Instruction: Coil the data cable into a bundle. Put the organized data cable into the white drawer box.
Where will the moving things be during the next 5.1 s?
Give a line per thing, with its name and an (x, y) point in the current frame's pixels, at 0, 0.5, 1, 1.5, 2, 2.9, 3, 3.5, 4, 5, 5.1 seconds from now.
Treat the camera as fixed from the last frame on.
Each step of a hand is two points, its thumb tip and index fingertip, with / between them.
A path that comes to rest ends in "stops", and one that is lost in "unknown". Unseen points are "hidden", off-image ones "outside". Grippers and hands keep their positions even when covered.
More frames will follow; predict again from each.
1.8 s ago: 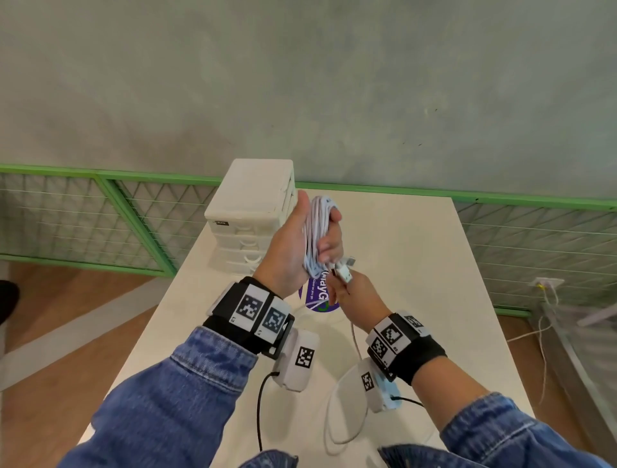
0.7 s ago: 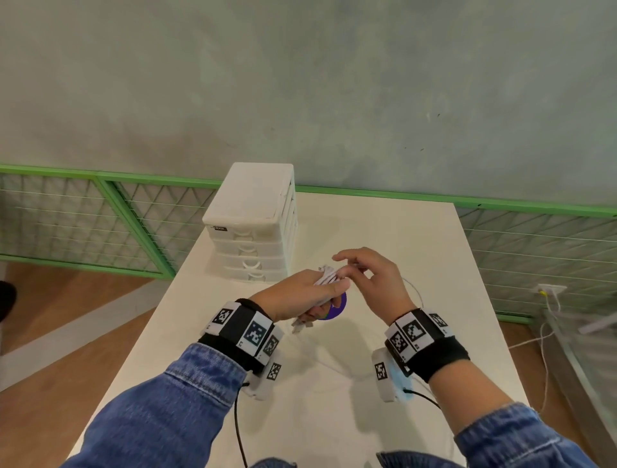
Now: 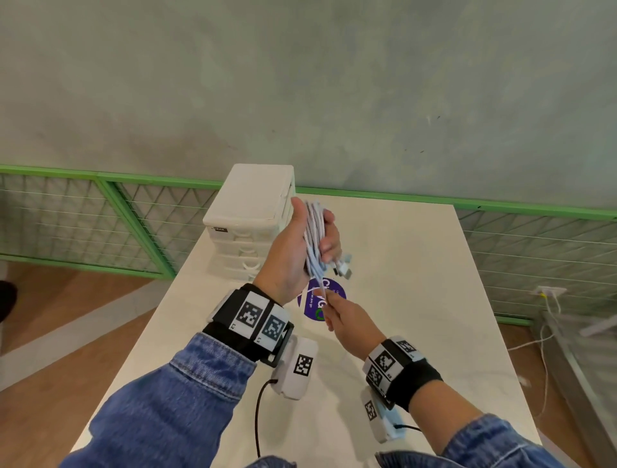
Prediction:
white data cable: (317, 241) (293, 252) (321, 294) (329, 288) (316, 233) (315, 303) (316, 308) (328, 304) (331, 309) (291, 279) (292, 269)
left hand: (296, 197)/(334, 223) (330, 248)/(314, 272) (338, 267)/(331, 310) (342, 247)/(351, 288) (299, 190)/(328, 208) (333, 253)/(331, 303) (344, 265)/(334, 309) (352, 311)/(340, 316) (337, 257)/(344, 309) (260, 255)/(267, 273) (246, 271)/(250, 279)
right hand: (324, 305)/(312, 293) (309, 308)/(299, 308) (339, 278)/(336, 276) (352, 279)/(336, 277) (324, 317)/(311, 301) (337, 279)/(324, 264) (337, 276)/(319, 261) (345, 270)/(332, 280) (341, 265)/(340, 281) (288, 239)/(287, 246) (281, 231)/(286, 229)

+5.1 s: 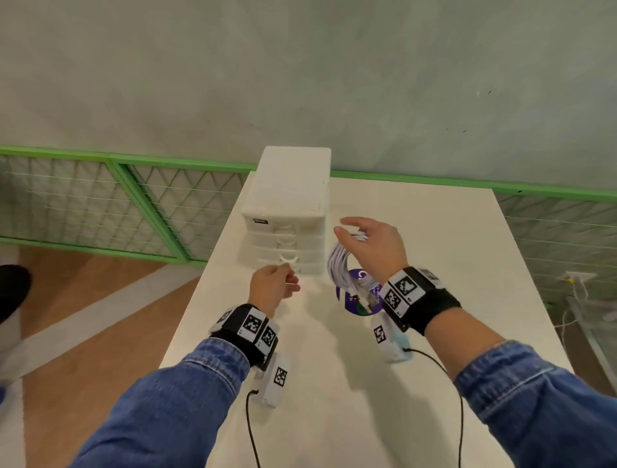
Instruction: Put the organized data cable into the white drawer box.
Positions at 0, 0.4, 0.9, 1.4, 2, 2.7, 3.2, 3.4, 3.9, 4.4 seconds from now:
white data cable: (349, 267) (333, 246) (329, 247) (327, 247) (324, 249) (283, 292) (290, 292) (290, 291) (287, 289) (292, 284)
translucent plastic drawer: (288, 267) (288, 267) (288, 267) (285, 277) (278, 296) (284, 297) stops
left hand: (290, 267)/(296, 275) (285, 280)/(291, 278) (294, 274)/(297, 268) (293, 289)/(290, 290) (284, 326)/(283, 329) (276, 287)/(275, 276) (275, 284)/(278, 285) (275, 279)/(277, 281) (261, 264)/(261, 272) (267, 196)/(255, 192)
right hand: (338, 226)/(339, 222) (308, 210)/(323, 196) (303, 218)/(319, 206) (304, 217)/(321, 211) (303, 217)/(317, 201) (298, 257)/(298, 274) (301, 272)/(301, 280) (301, 286)/(300, 284) (282, 337)/(302, 293) (288, 324)/(303, 280)

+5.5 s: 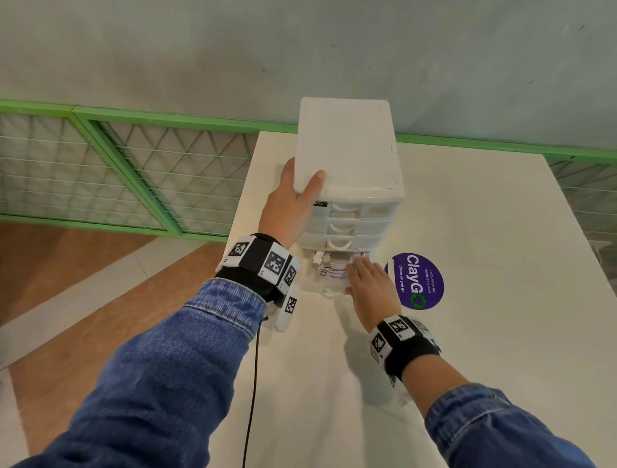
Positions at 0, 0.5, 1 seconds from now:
translucent plastic drawer: (335, 273) (332, 262) (333, 254)
right hand: (354, 304)/(353, 274) (358, 281)/(349, 259) (354, 251)/(387, 242)

